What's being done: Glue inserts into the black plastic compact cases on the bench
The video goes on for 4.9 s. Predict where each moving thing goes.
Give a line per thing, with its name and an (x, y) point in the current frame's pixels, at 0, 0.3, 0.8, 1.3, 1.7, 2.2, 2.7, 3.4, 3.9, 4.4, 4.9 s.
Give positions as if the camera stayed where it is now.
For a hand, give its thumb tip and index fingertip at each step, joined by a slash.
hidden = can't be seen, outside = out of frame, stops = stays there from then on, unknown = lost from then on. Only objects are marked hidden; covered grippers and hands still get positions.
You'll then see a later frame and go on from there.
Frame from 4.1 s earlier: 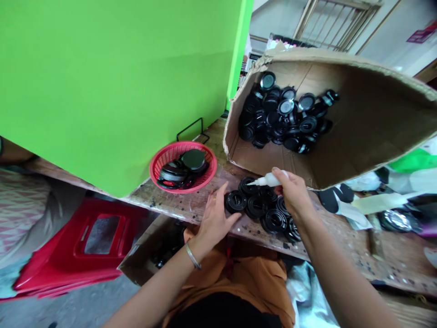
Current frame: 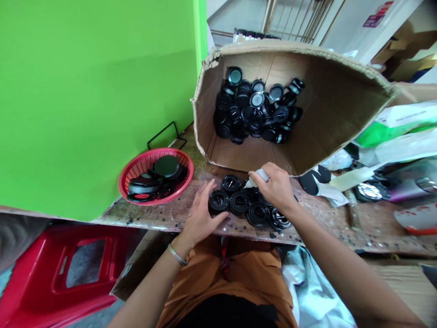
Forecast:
small white glue bottle: (257, 179) (263, 175) (299, 182) (305, 189) (303, 187) (282, 181) (292, 194) (323, 188) (327, 188) (321, 183) (328, 193)
right hand: (252, 172)/(264, 181) (261, 166)/(270, 177) (297, 171)/(296, 183) (302, 181)/(307, 194) (298, 180)/(310, 194) (278, 175)/(290, 186) (286, 188)/(294, 199) (330, 179)/(324, 190) (323, 181)/(325, 196) (312, 177)/(326, 192) (315, 189)/(331, 203)

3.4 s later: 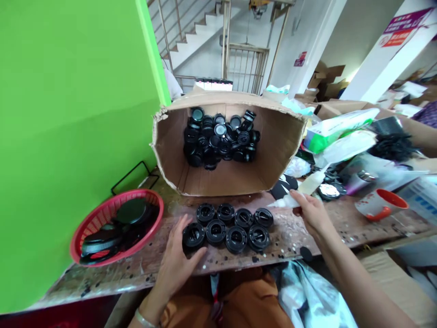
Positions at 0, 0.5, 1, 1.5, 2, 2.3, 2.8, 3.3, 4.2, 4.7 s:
small white glue bottle: (285, 201) (288, 201) (281, 198) (288, 207) (273, 209) (296, 203) (323, 218) (353, 208) (343, 211) (343, 211)
left hand: (201, 245)/(185, 216) (204, 244)/(186, 214) (204, 244)/(187, 214) (204, 245)/(188, 214) (205, 245)/(188, 214) (205, 245)/(188, 214) (198, 247)/(185, 220) (229, 257)/(232, 237) (236, 255)/(241, 241) (244, 259)/(251, 245)
right hand: (290, 191)/(290, 202) (285, 194)/(292, 208) (276, 193)/(290, 204) (279, 204)/(295, 215) (268, 203)/(282, 214) (297, 200)/(297, 208) (319, 228)/(316, 220) (342, 210)/(344, 210) (328, 230)/(320, 224) (322, 225)/(317, 224)

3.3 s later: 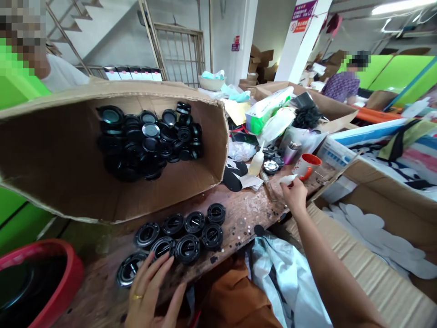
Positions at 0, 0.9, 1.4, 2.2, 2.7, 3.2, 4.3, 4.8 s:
silver ring insert: hidden hidden hidden (243, 200) (219, 214) stops
white paper square: hidden hidden hidden hidden (243, 202) (243, 202) (297, 285) hidden
left hand: (176, 283)/(173, 261) (181, 280)/(183, 263) (190, 280)/(193, 262) (186, 276)/(192, 260) (196, 250)/(197, 229) (211, 234)/(210, 219) (194, 250)/(194, 233) (197, 254)/(195, 237)
right hand: (281, 184)/(282, 183) (271, 208)/(265, 204) (268, 204)/(264, 204) (249, 212)/(246, 212) (233, 214)/(229, 216) (226, 219)/(219, 221) (286, 256)/(280, 246) (248, 211)/(248, 212)

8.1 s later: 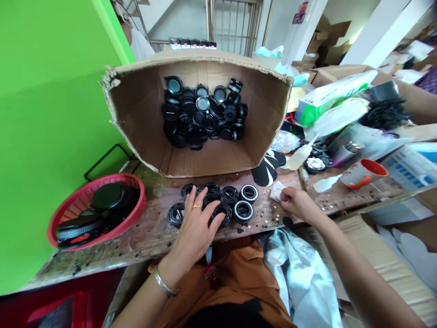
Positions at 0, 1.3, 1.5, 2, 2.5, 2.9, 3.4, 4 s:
silver ring insert: (278, 192) (229, 195) stops
silver ring insert: hidden hidden hidden (281, 192) (278, 191) (278, 192) (219, 215) (221, 216)
white paper square: hidden (281, 192) (281, 192) (308, 233) hidden hidden hidden hidden
left hand: (220, 214)/(220, 203) (228, 209)/(225, 198) (225, 212)/(223, 198) (233, 212)/(232, 200) (216, 219)/(216, 203) (205, 235)/(208, 217) (207, 233)/(209, 216) (217, 234)/(217, 219)
right hand: (285, 201)/(285, 202) (241, 199)/(235, 199) (258, 193)/(254, 191) (306, 233)/(303, 223) (279, 201)/(280, 201) (283, 195)/(283, 198) (230, 225)/(222, 224) (232, 222)/(229, 221)

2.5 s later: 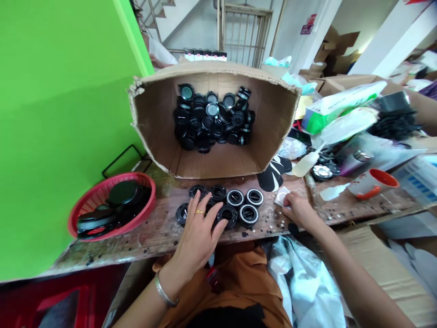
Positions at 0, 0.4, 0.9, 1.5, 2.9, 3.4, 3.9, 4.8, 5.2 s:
silver ring insert: (283, 197) (283, 197) (225, 217) stops
silver ring insert: hidden hidden hidden hidden hidden hidden (282, 203) (281, 199) (276, 185)
left hand: (222, 220)/(223, 205) (211, 235)/(214, 218) (213, 234)/(215, 217) (222, 235)/(223, 220) (230, 241)/(234, 222) (236, 261)/(230, 226) (210, 241)/(212, 219) (213, 222)/(213, 206) (207, 219)/(205, 204)
right hand: (284, 206)/(285, 207) (288, 201)/(288, 203) (235, 227)/(227, 225) (237, 224)/(234, 223) (286, 207)/(282, 204) unknown

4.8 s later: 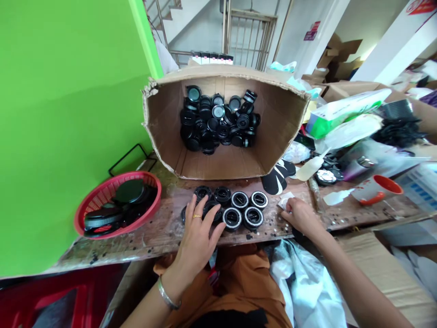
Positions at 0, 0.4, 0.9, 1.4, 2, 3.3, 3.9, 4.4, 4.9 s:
silver ring insert: (285, 202) (282, 188) (220, 194) stops
silver ring insert: hidden hidden hidden hidden hidden (289, 199) (211, 211) stops
left hand: (219, 223)/(219, 207) (214, 219)/(211, 204) (215, 210)/(213, 195) (221, 207)/(217, 196) (215, 217)/(214, 201) (197, 230)/(196, 214) (201, 229)/(202, 211) (206, 229)/(206, 213) (213, 225)/(216, 208)
right hand: (285, 211)/(289, 212) (286, 195)/(286, 196) (227, 198)/(225, 203) (232, 198)/(226, 198) (292, 209)/(294, 203) (294, 199)/(294, 200) (217, 223)/(212, 220) (221, 220)/(215, 216) (287, 208)/(285, 197)

